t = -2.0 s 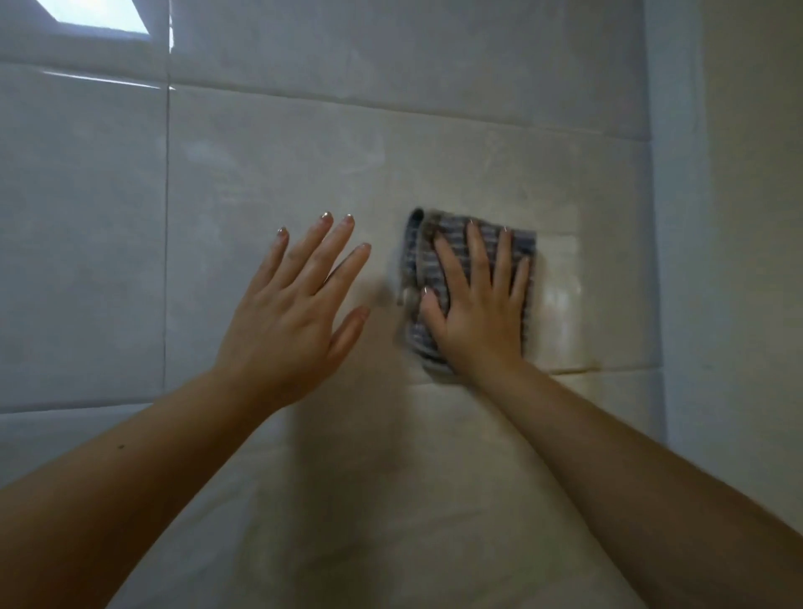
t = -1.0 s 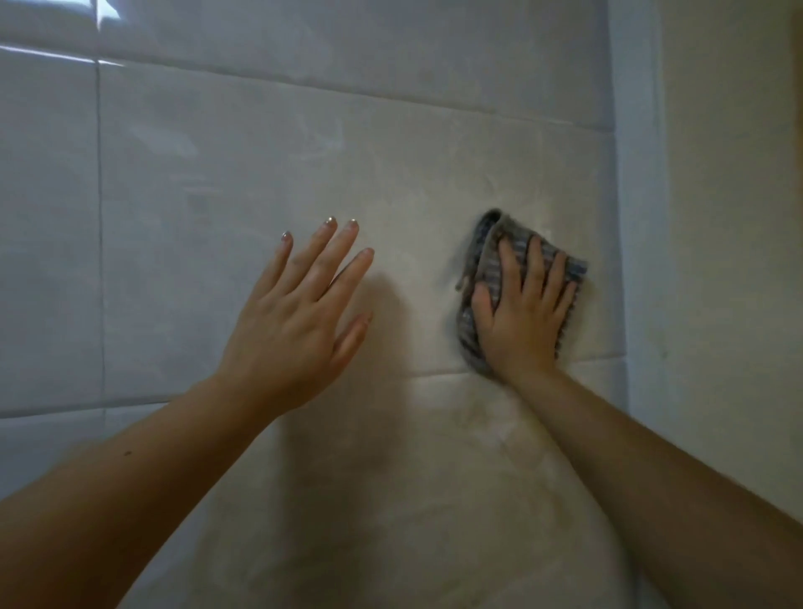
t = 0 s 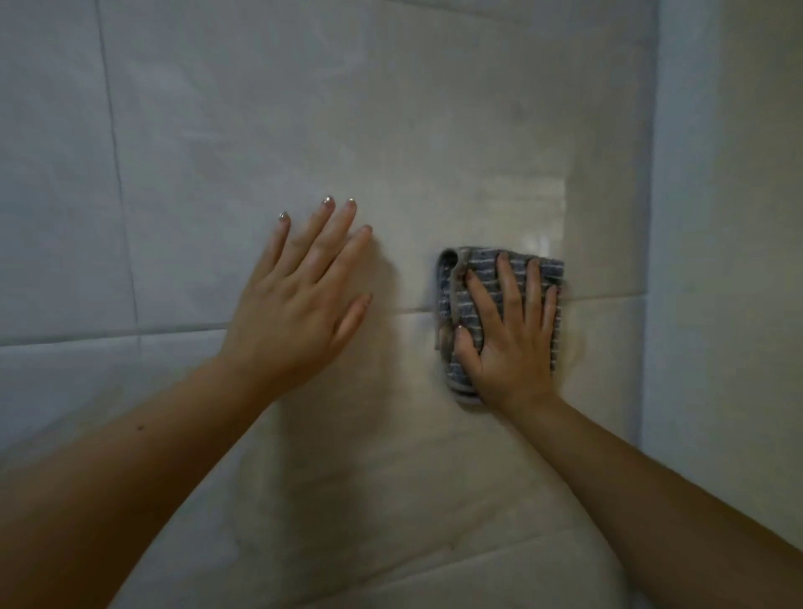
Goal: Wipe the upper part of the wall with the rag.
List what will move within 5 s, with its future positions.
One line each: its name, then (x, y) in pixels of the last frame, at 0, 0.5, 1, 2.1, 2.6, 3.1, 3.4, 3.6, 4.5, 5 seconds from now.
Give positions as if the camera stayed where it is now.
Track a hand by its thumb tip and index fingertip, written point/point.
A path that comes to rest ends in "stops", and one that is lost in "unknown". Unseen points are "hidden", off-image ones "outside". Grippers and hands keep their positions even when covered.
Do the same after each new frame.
grey striped rag: (499, 321) (537, 368) (572, 362) (577, 271) (502, 276) (395, 404) (394, 343) (314, 419) (212, 426) (290, 446)
left hand: (362, 286)/(353, 224) (399, 319)/(393, 256) (413, 331)/(413, 269) (415, 329)/(413, 268) (380, 343)/(379, 280) (262, 378)/(259, 308) (136, 392)/(130, 322) (100, 421)/(93, 350) (96, 418)/(105, 357) (128, 431)/(131, 360)
right hand: (458, 323)/(473, 271) (505, 353)/(529, 308) (539, 352)/(568, 320) (547, 280)/(578, 244) (463, 279)/(492, 231) (356, 416)/(369, 358) (353, 340)/(394, 298) (272, 428)/(277, 368) (172, 448)/(169, 384) (249, 451)/(270, 391)

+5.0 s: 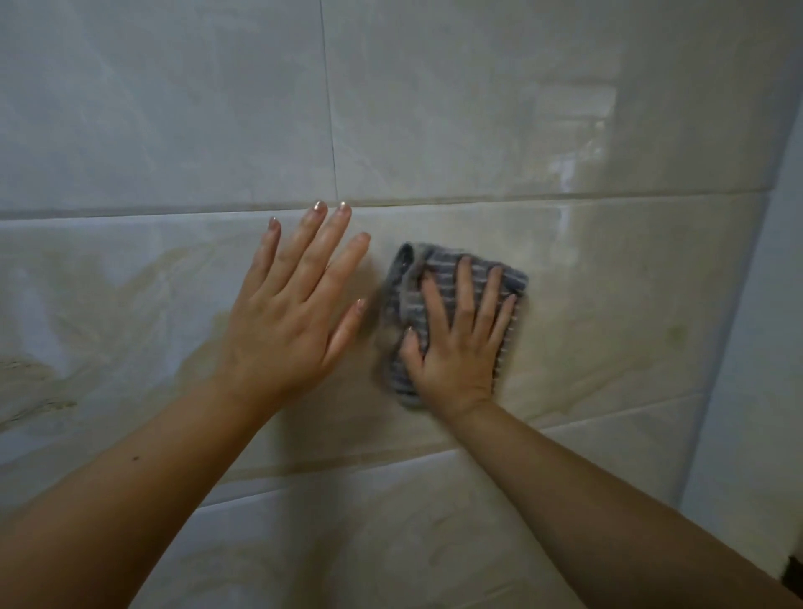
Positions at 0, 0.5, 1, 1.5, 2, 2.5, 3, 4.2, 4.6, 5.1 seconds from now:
grey striped rag: (452, 320) (403, 328) (413, 342) (551, 330) (590, 311) (650, 319) (695, 338) (441, 404) (374, 327) (370, 460)
left hand: (355, 290)/(349, 229) (328, 287)/(317, 223) (348, 290)/(337, 227) (399, 292)/(395, 229) (467, 285)/(465, 228) (528, 283)/(531, 229) (536, 300)/(540, 250) (270, 347)/(263, 283) (240, 354)/(228, 288) (223, 380)/(209, 314)
right hand: (412, 325)/(431, 272) (370, 349)/(371, 295) (373, 356)/(375, 303) (512, 318)/(549, 284) (555, 305)/(586, 273) (622, 300)/(654, 273) (682, 328)/(703, 314) (408, 400)/(436, 365) (330, 337)/(334, 280) (344, 458)/(325, 419)

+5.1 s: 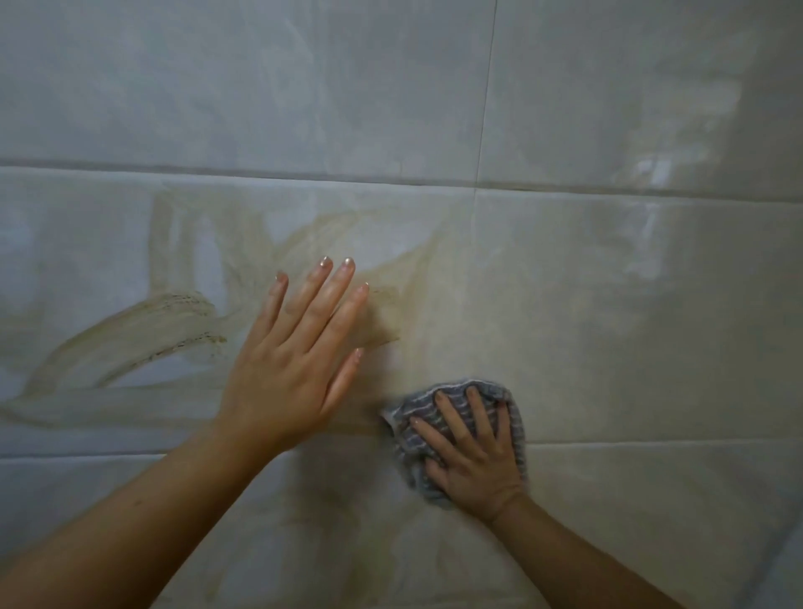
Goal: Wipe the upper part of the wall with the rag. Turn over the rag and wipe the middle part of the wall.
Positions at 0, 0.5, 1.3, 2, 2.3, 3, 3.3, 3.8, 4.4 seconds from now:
grey striped rag: (458, 437) (409, 331) (400, 347) (464, 377) (501, 395) (481, 386) (512, 366) (500, 322) (441, 332)
left hand: (353, 337)/(350, 276) (329, 329)/(320, 266) (304, 345)/(290, 274) (417, 326)/(386, 259) (447, 324)/(453, 307) (406, 291)/(404, 291) (487, 297)/(439, 312) (450, 345)/(434, 284) (420, 272)/(451, 291)
right hand: (430, 431)/(420, 391) (370, 340)/(364, 287) (383, 346)/(376, 297) unknown

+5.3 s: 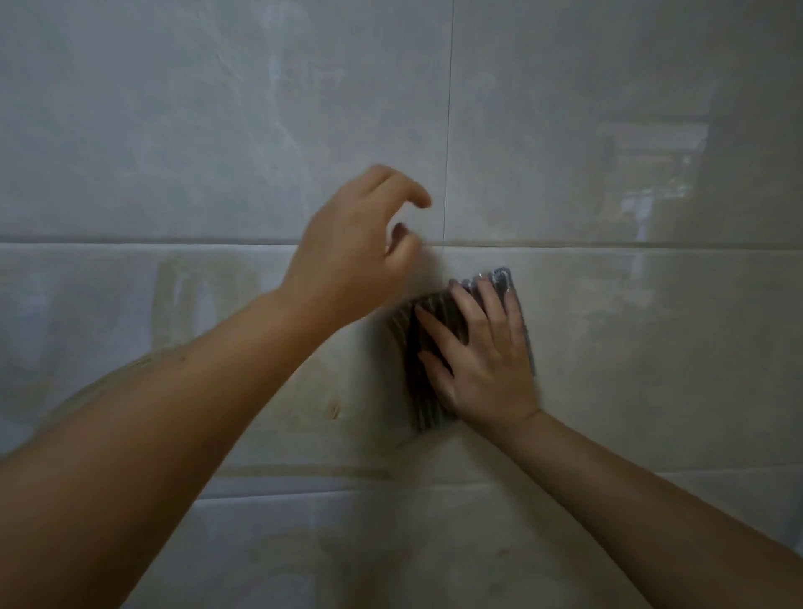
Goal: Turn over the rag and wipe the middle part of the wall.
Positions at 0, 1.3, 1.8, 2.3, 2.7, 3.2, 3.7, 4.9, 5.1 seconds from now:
grey striped rag: (464, 349) (490, 293) (483, 280) (514, 304) (568, 304) (725, 285) (773, 290) (697, 395) (701, 361)
left hand: (400, 226)/(422, 203) (352, 300)/(351, 240) (363, 302)/(351, 242) (378, 307)/(364, 242) (471, 303)/(473, 243) (504, 303)/(477, 242) (573, 296)/(561, 240) (555, 343)/(568, 298) (515, 341)/(523, 296)
right hand: (428, 340)/(428, 300) (436, 310)/(464, 260) (431, 293)/(457, 242) (487, 312)/(504, 263) (537, 312)/(555, 264) (670, 294)/(701, 251) (725, 301)/(765, 268) (655, 391)/(673, 356) (639, 357)/(664, 324)

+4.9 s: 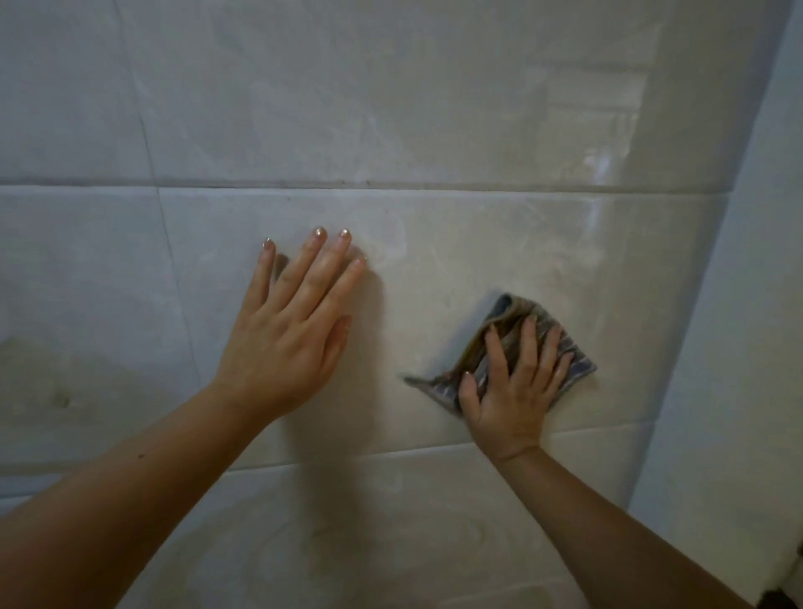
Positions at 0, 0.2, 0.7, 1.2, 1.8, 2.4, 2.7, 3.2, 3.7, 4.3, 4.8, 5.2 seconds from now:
grey striped rag: (514, 359) (510, 323) (221, 385) (84, 312) outside outside outside outside outside outside outside outside
left hand: (332, 307)/(341, 252) (269, 306)/(275, 250) (7, 360)/(4, 292) outside outside outside outside outside outside outside outside outside
right hand: (474, 356)/(497, 317) (449, 320)/(480, 282) (172, 407)/(156, 356) (48, 314)/(37, 245) outside outside outside outside outside outside outside outside

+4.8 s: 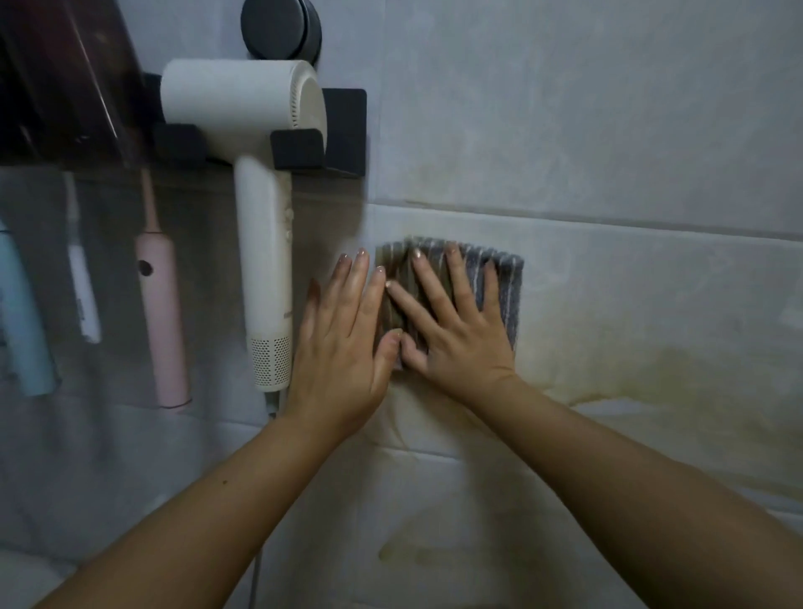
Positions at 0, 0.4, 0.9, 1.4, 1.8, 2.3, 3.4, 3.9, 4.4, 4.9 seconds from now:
grey striped rag: (447, 301) (442, 220) (406, 421) (396, 371) (402, 273) (456, 425) (541, 414) (649, 387) (709, 360) (765, 387)
left hand: (389, 327)/(373, 267) (361, 335)/(346, 281) (328, 360)/(327, 308) (329, 366)/(324, 316) (312, 371)/(305, 318) (334, 388)/(330, 338) (435, 351)/(436, 297) (498, 339)/(492, 278) (547, 339)/(548, 278) (602, 359)/(609, 298)
right hand: (412, 327)/(405, 275) (384, 256)/(385, 197) (385, 443)/(361, 403) (368, 404)/(351, 358) (359, 302)/(353, 251) (430, 443)/(411, 406) (511, 411)/(500, 372) (595, 390)/(602, 344) (643, 362)/(673, 315) (698, 383)/(753, 345)

